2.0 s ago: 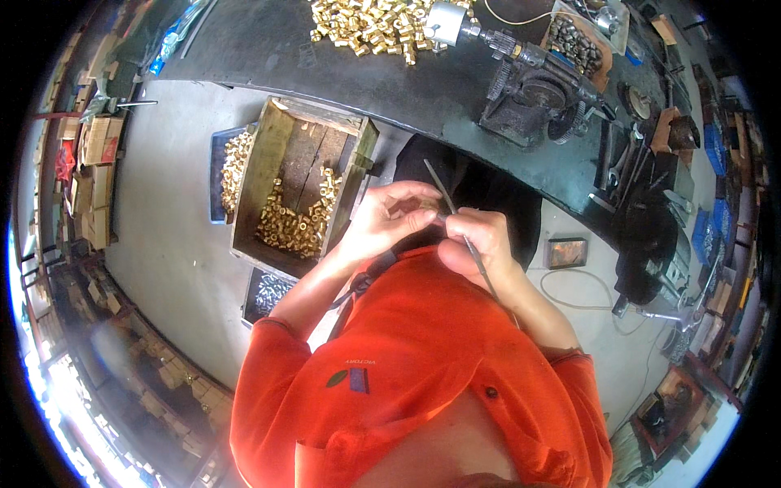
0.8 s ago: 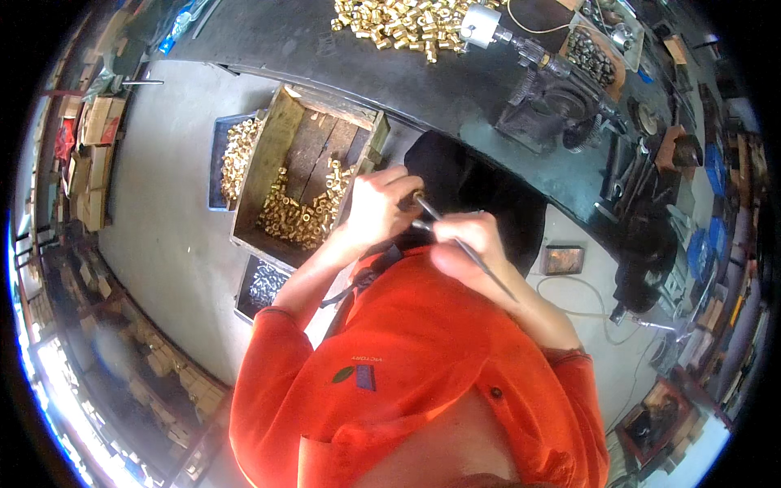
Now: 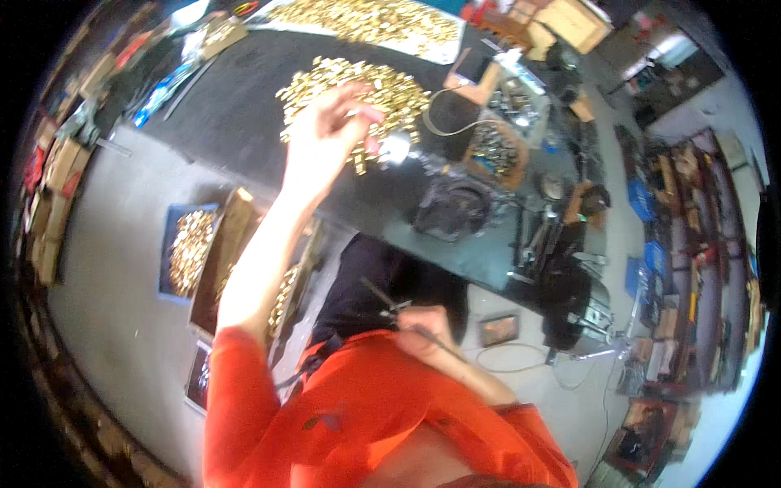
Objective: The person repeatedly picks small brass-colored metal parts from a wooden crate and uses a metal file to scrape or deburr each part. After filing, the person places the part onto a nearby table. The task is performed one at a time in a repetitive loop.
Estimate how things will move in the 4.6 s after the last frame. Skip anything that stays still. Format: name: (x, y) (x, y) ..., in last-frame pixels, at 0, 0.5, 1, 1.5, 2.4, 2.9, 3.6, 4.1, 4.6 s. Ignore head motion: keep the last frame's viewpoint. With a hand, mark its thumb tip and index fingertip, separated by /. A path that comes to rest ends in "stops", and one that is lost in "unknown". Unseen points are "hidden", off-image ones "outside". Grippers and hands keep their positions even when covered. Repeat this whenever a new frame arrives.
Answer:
long thin metal file: (415, 325) (388, 322) (416, 339) (413, 343) (431, 317) (418, 314) (412, 319) (401, 318) (400, 320)
small steel plug tool: (389, 314) hidden hidden hidden hidden hidden (392, 326) (372, 308) (375, 305)
small brass fitting: hidden hidden hidden hidden hidden hidden hidden (338, 300) (363, 302)
left hand: (365, 121)/(365, 93) (579, 474)/(581, 465) (556, 445)/(510, 472) (420, 473)/(418, 461) (298, 269)/(303, 259) (302, 283)/(307, 271) (282, 273)/(279, 270) (331, 283)/(340, 299) (366, 298)/(363, 297)
right hand: (399, 332)/(417, 333) (398, 348)/(411, 345) (404, 351)/(415, 352) (404, 350)/(416, 351) (422, 329)/(432, 329) (410, 327)/(420, 324) (401, 333)/(418, 330) (384, 334)/(405, 325) (381, 328)/(397, 322)

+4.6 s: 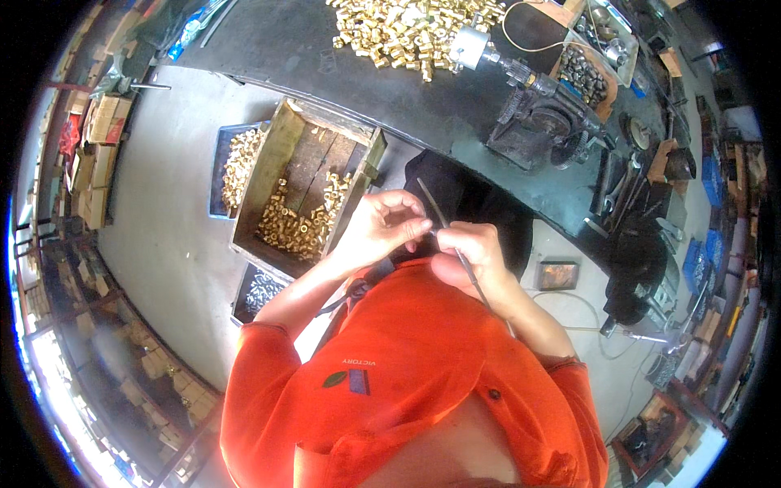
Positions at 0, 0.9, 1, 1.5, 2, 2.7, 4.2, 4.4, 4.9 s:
long thin metal file: (460, 253) (461, 269) (453, 263) (489, 256) (477, 260) (465, 261) (464, 253) stops
small steel plug tool: (434, 232) (428, 259) (417, 249) (458, 236) (449, 246) (439, 248) (437, 239) (438, 235) (436, 229)
small brass fitting: (421, 226) (398, 207) (404, 212) (421, 109) hidden hidden hidden hidden hidden
small brass fitting: hidden hidden hidden hidden hidden hidden (336, 177) (405, 217) (425, 222)
left hand: (425, 222)/(422, 220) (398, 214)/(400, 200) (404, 219)/(407, 203) (418, 112)/(416, 102) (343, 102)/(347, 109) (338, 179)/(335, 174) (329, 175)/(337, 168) (395, 203)/(408, 211) (426, 220)/(430, 223)
right hand: (438, 258)/(457, 254) (441, 287)/(464, 280) (429, 277)/(451, 269) (463, 263)/(488, 265) (461, 272)/(480, 271) (450, 272)/(469, 271) (447, 264)/(468, 264) (441, 266)/(471, 259) (442, 259)/(459, 254)

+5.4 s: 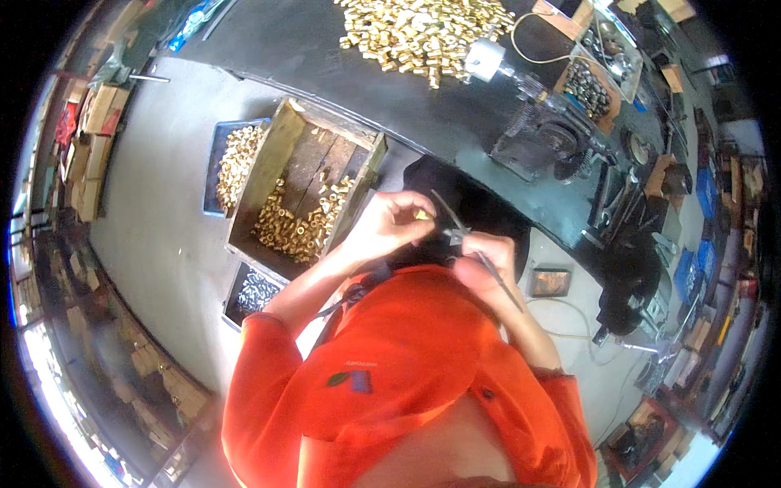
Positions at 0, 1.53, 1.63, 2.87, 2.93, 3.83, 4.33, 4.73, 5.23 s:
long thin metal file: (478, 251) (480, 268) (479, 269) (464, 260) (466, 266) (464, 254) (469, 280) (450, 265) (468, 276)
small steel plug tool: (455, 239) (451, 249) (450, 248) (434, 244) (438, 249) (443, 240) (438, 269) (416, 243) (438, 260)
small brass fitting: hidden hidden hidden (406, 238) (411, 244) (432, 235) (402, 211) (414, 218) hidden
left hand: (429, 224)/(430, 218) (397, 44)/(395, 33) (353, 88)/(356, 80) (397, 222)/(405, 237) (405, 224)/(414, 247) (435, 239)/(439, 232) (401, 218)/(405, 205) (414, 227)/(417, 209) (440, 59)/(442, 47)
right hand: (453, 265)/(479, 264) (459, 276)/(481, 277) (459, 280)/(482, 280) (443, 282)/(470, 275) (442, 281)/(467, 274) (445, 263)/(463, 263) (448, 297)/(473, 290) (424, 270)/(441, 263) (453, 280)/(470, 284)

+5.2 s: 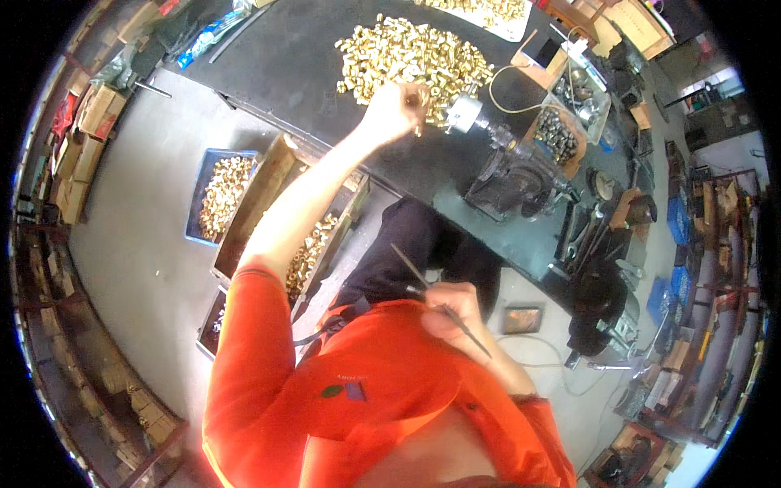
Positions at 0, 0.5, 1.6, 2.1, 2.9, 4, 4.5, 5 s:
long thin metal file: (442, 305) (445, 305) (445, 303) (445, 294) (437, 289) (423, 284) (448, 307) (452, 302)
small steel plug tool: (415, 292) (418, 291) (421, 289) (417, 280) (417, 277) (398, 272) (421, 294) (426, 292)
small brass fitting: hidden hidden hidden (392, 267) (409, 272) (394, 262) (372, 209) hidden
left hand: (422, 109)/(424, 98) (310, 174)/(313, 166) (312, 211)/(312, 208) (386, 257)/(397, 266) (410, 274)/(416, 269) (396, 265)/(402, 251) (379, 213)/(377, 209) (430, 80)/(427, 58)
right hand: (429, 310)/(444, 312) (431, 316)/(449, 313) (428, 311)/(447, 310) (423, 307)/(446, 303) (411, 299)/(431, 295) (408, 296)/(426, 293) (426, 319)/(453, 317) (439, 308)/(455, 311)

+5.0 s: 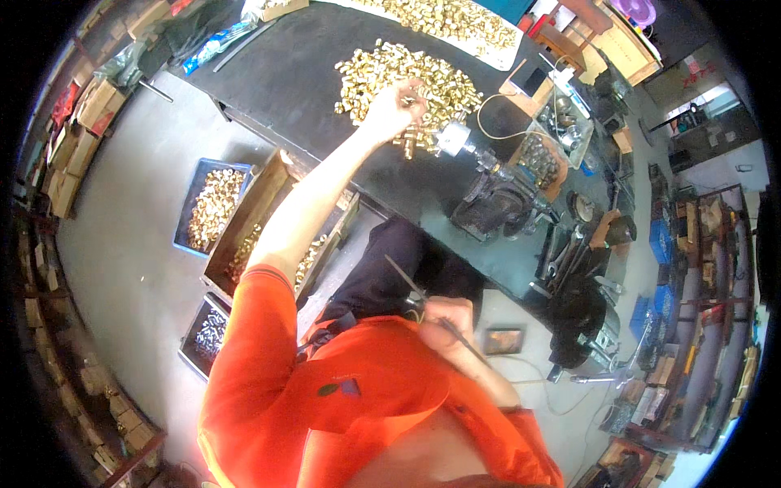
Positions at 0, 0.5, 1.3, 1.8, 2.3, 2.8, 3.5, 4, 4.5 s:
long thin metal file: (438, 315) (432, 316) (425, 312) (430, 309) (425, 307) (429, 298) (432, 314) (430, 320) (426, 315)
small steel plug tool: (414, 305) (407, 305) (403, 300) (404, 296) (404, 290) (413, 285) (404, 302) (408, 310) (401, 302)
small brass fitting: hidden hidden hidden (355, 251) (391, 284) (402, 278) (373, 258) (357, 240) (375, 247)
left hand: (426, 106)/(424, 85) (303, 201)/(305, 192) (314, 220)/(318, 220) (357, 265)/(359, 251) (389, 289)/(398, 281) (403, 288)/(409, 270) (373, 263)/(377, 251) (358, 246)/(358, 240) (374, 253)/(380, 239)
right hand: (425, 321)/(441, 324) (416, 331)/(436, 329) (409, 324)/(428, 322) (405, 320)/(431, 320) (407, 314)/(426, 311) (411, 307)/(430, 307) (409, 327)/(433, 325) (410, 337)/(436, 333) (406, 329)/(430, 326)

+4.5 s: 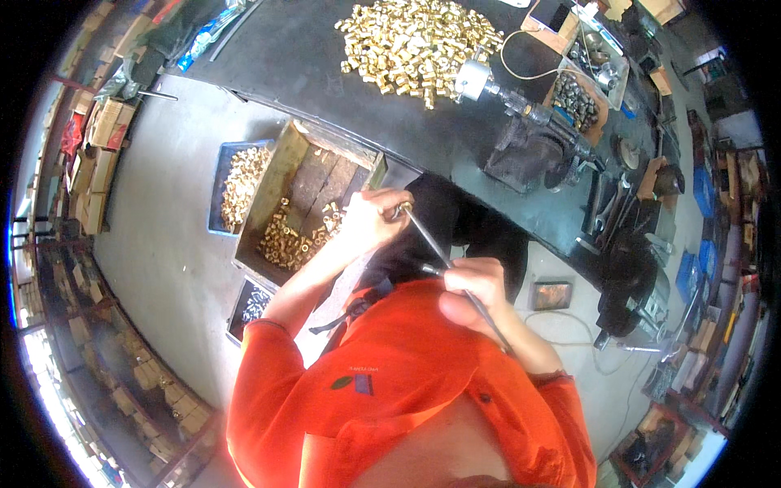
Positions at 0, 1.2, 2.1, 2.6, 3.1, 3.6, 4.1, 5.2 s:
long thin metal file: (461, 283) (465, 275) (459, 276) (461, 275) (464, 278) (463, 275) (460, 266) (463, 283)
small steel plug tool: (433, 271) (442, 263) (434, 264) (438, 264) (439, 267) (436, 257) (440, 253) (437, 269)
small brass fitting: hidden hidden hidden hidden (338, 197) (412, 246) (429, 246) (399, 210)
left hand: (403, 215)/(408, 200) (331, 152)/(332, 160) (358, 196)/(358, 189) (350, 188)/(353, 190) (329, 191)/(336, 184) (402, 227)/(414, 250) (434, 256)/(438, 244) (401, 214)/(403, 201)
right hand: (439, 301)/(466, 295) (453, 285)/(468, 287) (448, 283)/(463, 288) (449, 285)/(466, 288) (447, 289)/(470, 291) (446, 289)/(466, 283) (439, 279)/(459, 274) (443, 296)/(468, 291)

